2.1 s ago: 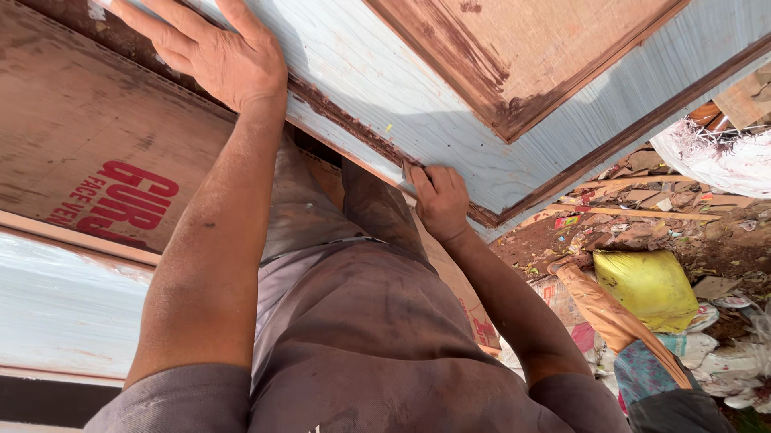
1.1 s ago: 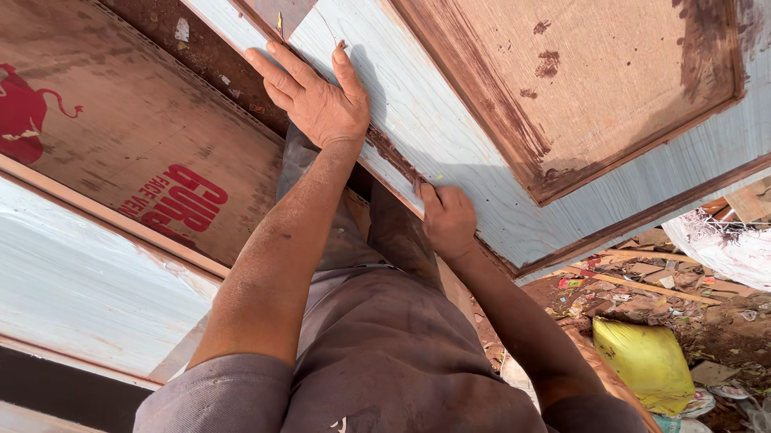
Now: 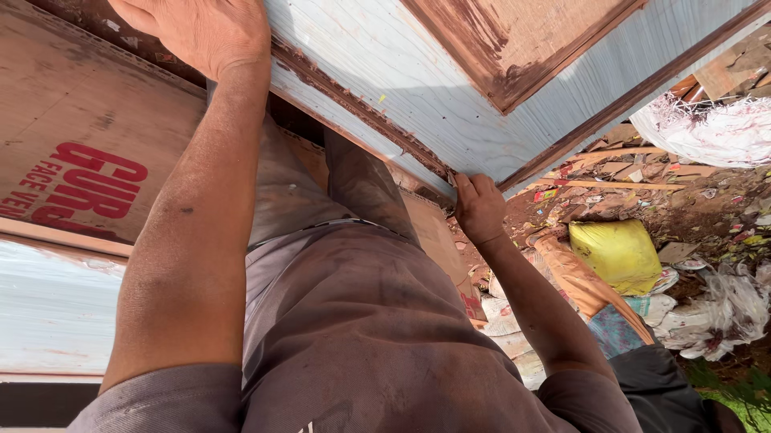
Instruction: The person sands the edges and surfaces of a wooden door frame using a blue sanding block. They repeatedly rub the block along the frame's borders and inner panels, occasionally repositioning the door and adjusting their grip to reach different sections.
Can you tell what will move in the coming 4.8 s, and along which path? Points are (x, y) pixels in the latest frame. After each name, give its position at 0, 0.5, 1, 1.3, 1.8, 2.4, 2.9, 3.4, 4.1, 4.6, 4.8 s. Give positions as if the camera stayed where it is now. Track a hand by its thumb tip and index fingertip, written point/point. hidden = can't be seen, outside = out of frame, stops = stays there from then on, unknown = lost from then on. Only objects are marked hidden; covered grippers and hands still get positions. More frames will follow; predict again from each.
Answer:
folded blue-backed sandpaper: (452, 178) (479, 193) (506, 207) (494, 224) (473, 252) (562, 256) (593, 275) (525, 280) (551, 261) (602, 248) (605, 262)
right hand: (460, 183)/(456, 175) (475, 200)/(471, 188) (453, 182)/(450, 175) (491, 201)/(496, 200) (482, 224)/(475, 222) (581, 235)/(572, 224) (608, 262)/(608, 245) (532, 271)/(521, 241) (560, 242)/(552, 222) (622, 239)/(600, 220) (606, 257)/(593, 235)

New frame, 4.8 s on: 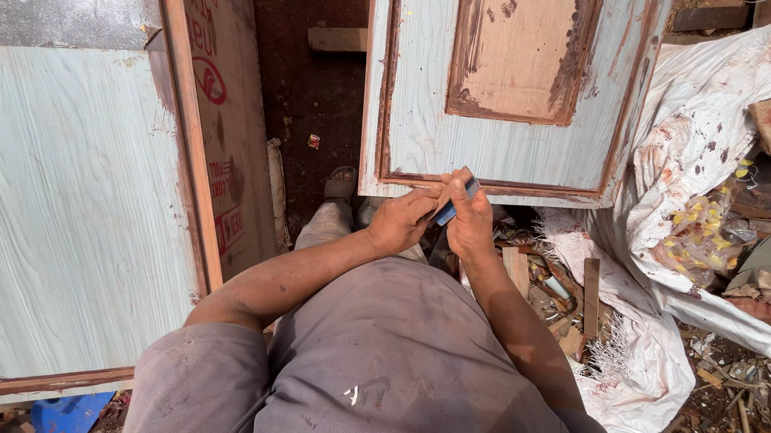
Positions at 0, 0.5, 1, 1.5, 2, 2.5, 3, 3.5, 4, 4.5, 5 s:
folded blue-backed sandpaper: (453, 196) (416, 200) (404, 199) (391, 146) (386, 144) (391, 100) (398, 61) (395, 96) (392, 130) (389, 168) (390, 163)
left hand: (429, 219)/(438, 204) (410, 226)/(414, 216) (403, 220)/(404, 228) (348, 103)/(349, 101) (366, 81)/(372, 101) (365, 79)/(369, 101) (366, 80)/(369, 105) (365, 82)/(367, 108) (368, 83)/(373, 105) (368, 80)/(374, 98) (367, 82)/(373, 98)
right hand: (459, 183)/(456, 175) (420, 186)/(415, 180) (401, 178)/(400, 183) (386, 148)/(396, 146) (383, 145)/(392, 139) (387, 111)/(392, 105) (395, 76)/(402, 74) (397, 42)/(401, 47) (394, 144)/(400, 146) (395, 168)/(401, 167) (397, 169)/(392, 165)

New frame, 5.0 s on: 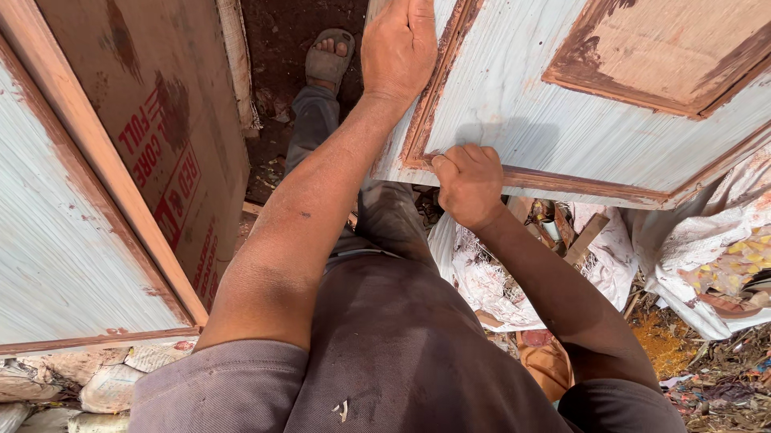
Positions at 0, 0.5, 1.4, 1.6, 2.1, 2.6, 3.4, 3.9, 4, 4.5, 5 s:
folded blue-backed sandpaper: (430, 159) (419, 144) (420, 151) (417, 154) (443, 94) (461, 36) outside outside outside outside outside
left hand: (424, 1)/(424, 21) outside/(421, 26) outside/(422, 15) (424, 5)/(421, 30) outside/(423, 18) outside/(418, 25) outside outside outside outside outside
right hand: (439, 171)/(432, 164) (428, 162)/(425, 158) (419, 144)/(432, 147) (417, 157)/(429, 157) (440, 82)/(452, 80) (462, 29)/(476, 26) outside outside outside outside outside

